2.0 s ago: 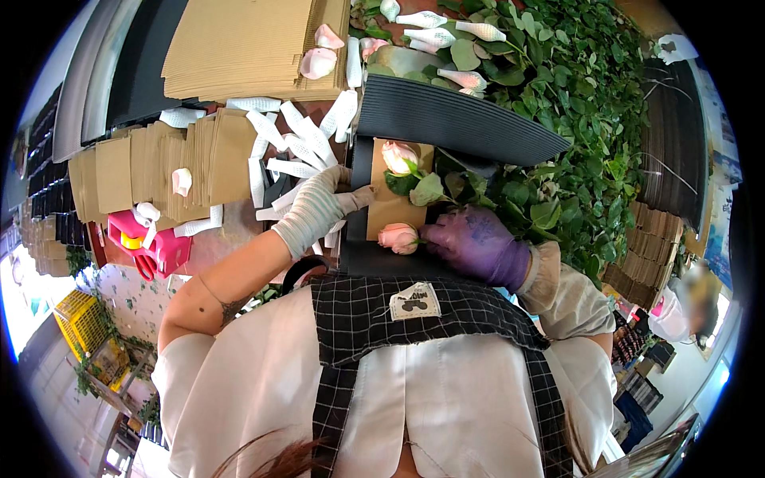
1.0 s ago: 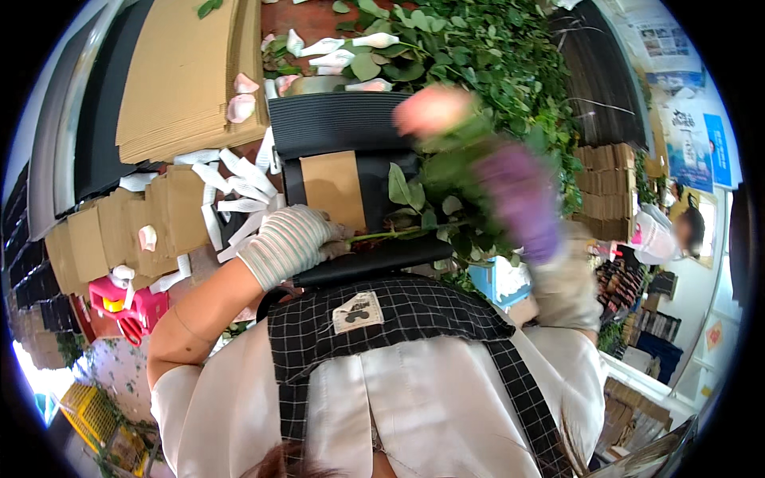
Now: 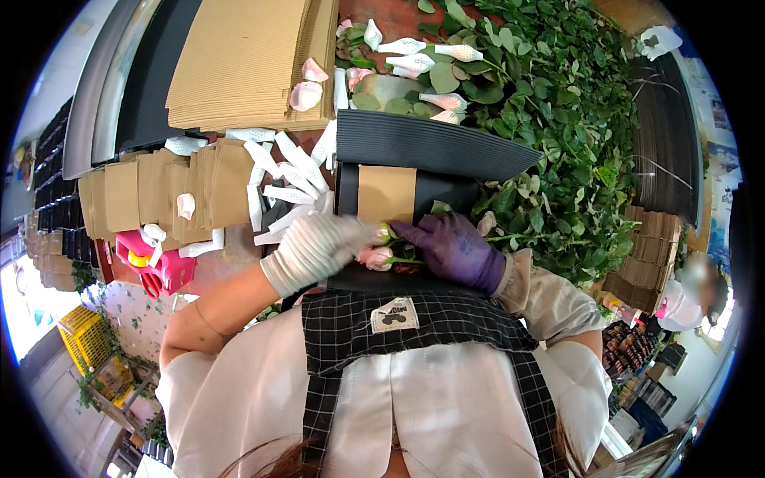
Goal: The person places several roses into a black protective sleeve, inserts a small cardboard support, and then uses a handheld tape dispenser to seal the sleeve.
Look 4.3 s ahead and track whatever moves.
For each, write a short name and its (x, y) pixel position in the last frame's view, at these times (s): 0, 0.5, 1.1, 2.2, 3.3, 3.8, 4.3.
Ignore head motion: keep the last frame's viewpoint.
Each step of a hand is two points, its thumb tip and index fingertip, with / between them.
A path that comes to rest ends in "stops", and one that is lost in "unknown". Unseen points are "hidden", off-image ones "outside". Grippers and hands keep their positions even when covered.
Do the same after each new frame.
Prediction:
pink rose: hidden hidden hidden (424, 187) (377, 213) (378, 210) (382, 215)
white foam net: hidden hidden hidden (407, 191) (370, 213) hidden hidden
left hand: (362, 238)/(374, 227) (383, 262)/(388, 225) (376, 267)/(383, 235) (373, 248)/(378, 227) (346, 220)/(345, 219) (362, 246)/(378, 227) (374, 248)/(389, 229)
right hand: (425, 246)/(395, 223) (433, 248)/(415, 223) (527, 156)/(519, 142) (480, 196)/(460, 154) (411, 227)/(403, 209) (422, 226)/(403, 207) (427, 238)/(404, 212)

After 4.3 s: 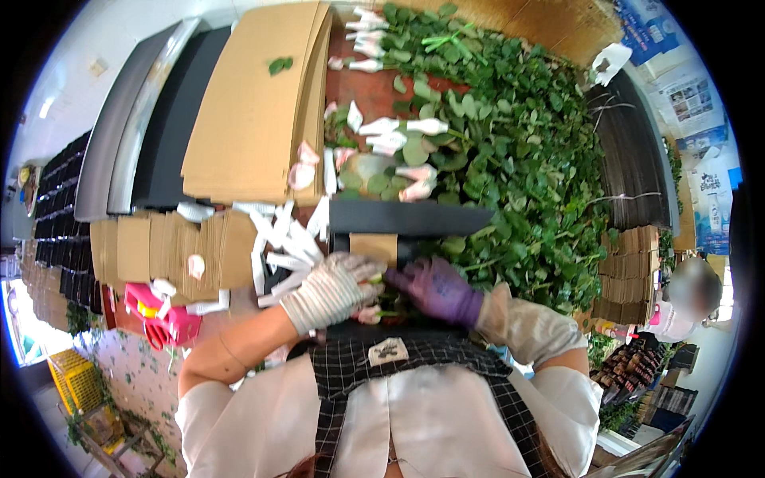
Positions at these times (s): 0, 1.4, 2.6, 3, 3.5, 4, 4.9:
pink rose: hidden (433, 222) (372, 257) (373, 253) hidden hidden hidden
pink rose: (368, 66) (368, 66) (368, 66) (368, 66) (368, 66) (379, 69) (402, 212)
white foam net: (365, 66) (365, 66) (365, 66) (365, 66) (365, 66) (376, 60) (389, 251)
left hand: (365, 306)/(377, 289) (419, 238)/(424, 157) (379, 305)/(381, 278) (367, 302)/(374, 266) (372, 309)/(381, 287) (367, 302)/(382, 290) (409, 270)/(392, 174)
right hand: (411, 294)/(389, 273) (482, 214)/(466, 183) (413, 267)/(386, 247) (409, 265)/(389, 246) (422, 88)/(414, 82) (415, 91)/(410, 86) (462, 201)/(432, 172)

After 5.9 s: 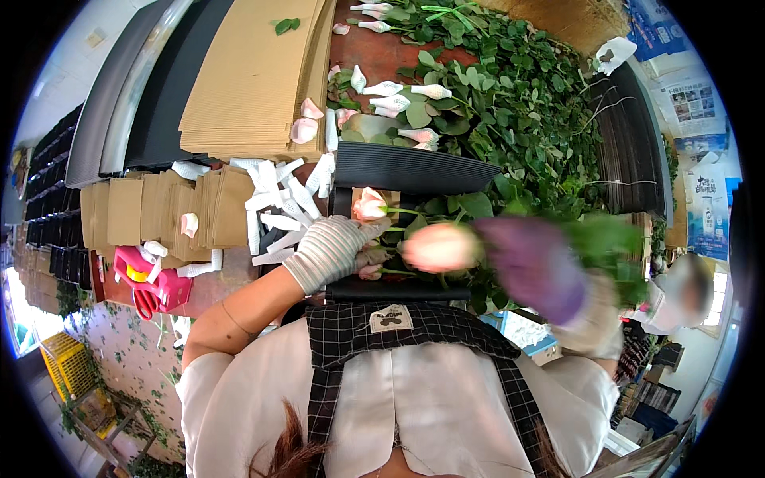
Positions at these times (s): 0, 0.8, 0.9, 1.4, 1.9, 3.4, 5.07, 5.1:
pink rose: (440, 249) (377, 198) (375, 199) (399, 187) (375, 197) stops
left hand: (382, 256)/(378, 231) (380, 255)/(391, 231) (376, 254)/(387, 231) (379, 253)/(389, 227) (378, 257)/(390, 231) (377, 257)/(380, 234) (196, 205)/(183, 195) (188, 197)/(173, 185)
right hand: (490, 254)/(473, 219) (414, 224)/(401, 209) (412, 229)/(403, 214) (439, 202)/(431, 193) (415, 205)/(398, 190) (411, 225)/(408, 213) (471, 248)/(466, 230) (471, 245)/(465, 227)

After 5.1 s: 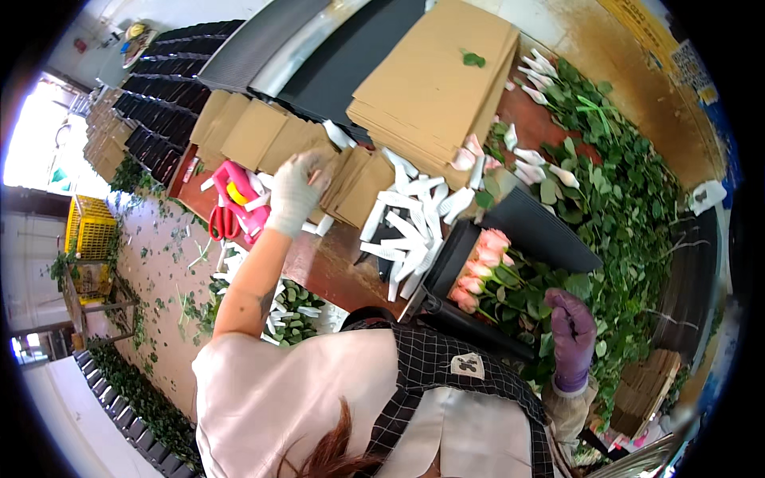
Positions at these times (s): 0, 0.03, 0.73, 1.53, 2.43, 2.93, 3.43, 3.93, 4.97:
black corrugated sleeve: (526, 239) (526, 239) (526, 239) (522, 257) (543, 242) (537, 248) (520, 265) (528, 262) (528, 262)
small cardboard piece: hidden hidden (457, 253) (428, 193) (373, 243) (366, 244) (371, 192) (478, 277) (488, 276)
left hand: (328, 172)/(318, 156) (321, 160)/(310, 143) (436, 249)/(437, 246) (416, 188)/(419, 192) (361, 260)/(355, 249) (354, 250)/(355, 248) (350, 199)/(356, 208) (473, 263)/(466, 264) (461, 294)/(484, 280)
right hand: (555, 313)/(557, 297) (556, 311)/(558, 295) (537, 342)/(541, 321) (494, 304)/(501, 272) (485, 305)/(504, 269) (559, 300)/(559, 260) (486, 327)/(489, 292) (512, 289)/(514, 278) (564, 217)/(563, 208)

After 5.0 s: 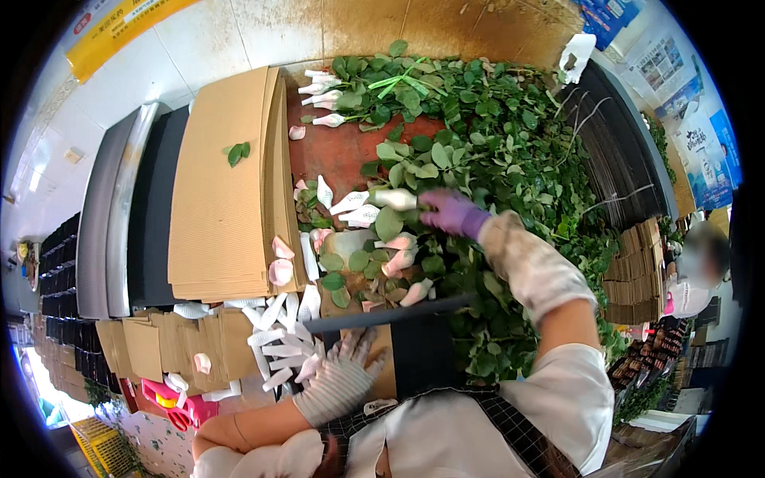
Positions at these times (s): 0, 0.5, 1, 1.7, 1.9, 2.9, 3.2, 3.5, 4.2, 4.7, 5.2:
pink rose: (400, 200) (355, 192) (363, 272) (378, 396) (377, 397) (374, 395) (371, 396) (369, 401) hidden hidden hidden
rose in white net: (332, 119) (332, 119) (332, 119) (332, 119) (332, 119) (332, 119) (332, 119) (332, 119) (332, 119) (637, 76) (357, 250)
white foam net: (394, 198) (348, 195) (357, 274) (373, 396) (373, 399) hidden hidden hidden hidden hidden hidden
left hand: (368, 377)/(381, 350) (368, 374)/(375, 355) (372, 381)/(382, 336) (367, 405)/(356, 385) (355, 412)/(349, 396) (355, 389)/(333, 391) (356, 391)/(335, 394) (346, 384)/(331, 373) (374, 393)/(375, 374) (380, 390)/(383, 370) (374, 392)/(380, 380)
right hand: (427, 222)/(422, 211) (390, 182)/(385, 168) unknown

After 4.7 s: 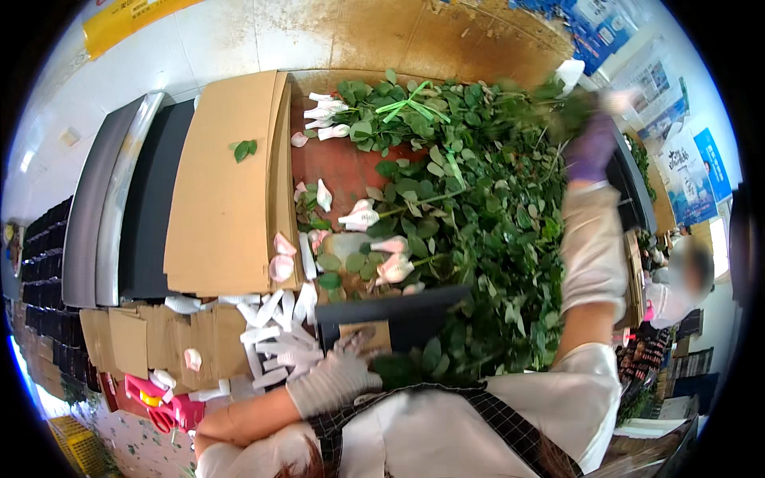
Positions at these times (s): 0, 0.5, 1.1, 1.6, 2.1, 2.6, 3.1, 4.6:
rose in white net: (618, 100) (356, 251) stops
rose in white net: hidden hidden (336, 155) (369, 194) (361, 206) (426, 93) (535, 34) (363, 369)
rose in white net: hidden hidden (328, 166) (351, 211) (347, 221) (392, 105) (366, 166) (366, 166)
left hand: (373, 390)/(375, 371) (367, 392)/(373, 380) (367, 383)/(364, 365) (361, 388)/(371, 380) (365, 391)/(370, 365) (366, 384)/(376, 365) (360, 389)/(366, 384) (324, 377)/(322, 374)
right hand: (577, 110)/(585, 99) (389, 230)/(378, 219) (366, 151)/(365, 149) (400, 199)/(398, 185) (395, 189)/(388, 182) (468, 108)/(468, 104) (557, 63)/(549, 54) (397, 369)/(393, 363)

